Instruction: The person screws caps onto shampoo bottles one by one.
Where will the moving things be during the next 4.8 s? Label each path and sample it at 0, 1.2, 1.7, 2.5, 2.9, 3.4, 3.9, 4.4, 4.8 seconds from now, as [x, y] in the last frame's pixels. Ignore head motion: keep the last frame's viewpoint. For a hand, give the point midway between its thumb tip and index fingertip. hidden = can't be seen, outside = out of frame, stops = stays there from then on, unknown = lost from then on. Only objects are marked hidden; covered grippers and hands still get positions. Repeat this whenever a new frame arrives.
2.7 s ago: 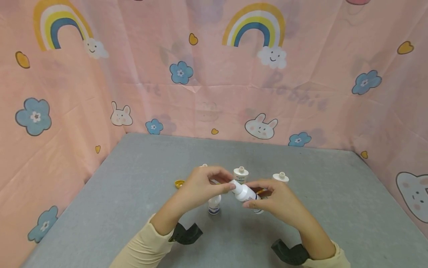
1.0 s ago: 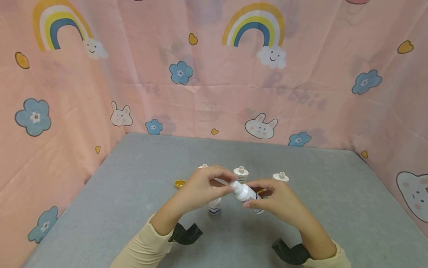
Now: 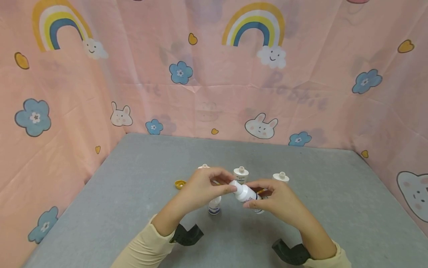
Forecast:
left hand: [242, 185] [244, 186] [244, 187] [244, 186] [243, 188] [243, 187] [243, 188] [245, 189] [252, 186]

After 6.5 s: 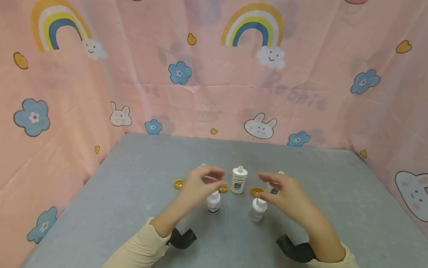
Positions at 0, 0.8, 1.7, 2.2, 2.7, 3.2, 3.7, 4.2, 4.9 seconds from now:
flat white shampoo bottle: [204, 165] [204, 165] [203, 178] [204, 170] [230, 170] [238, 178] [238, 183] [237, 190] [236, 192]
yellow oval cap: [179, 184] [179, 184] [180, 185] [182, 167] [199, 165] [216, 165] [215, 165] [221, 171] [222, 179]
left hand: [232, 179] [190, 177] [189, 185] [193, 168] [207, 166] [224, 165] [223, 166] [227, 172] [229, 179]
right hand: [260, 186] [217, 169] [210, 175] [210, 168] [237, 166] [241, 174] [240, 179] [237, 183] [235, 187]

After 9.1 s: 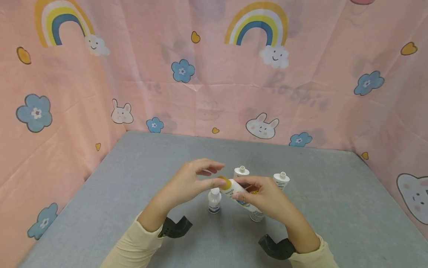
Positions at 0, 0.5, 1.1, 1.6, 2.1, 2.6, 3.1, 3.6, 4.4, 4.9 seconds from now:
flat white shampoo bottle: [241, 195] [241, 195] [242, 195] [241, 195] [242, 196] [242, 197] [242, 197] [242, 198] [242, 208] [242, 197]
left hand: [231, 175] [233, 181] [232, 180] [231, 178] [233, 181] [233, 184] [233, 184] [233, 184] [235, 188] [233, 179]

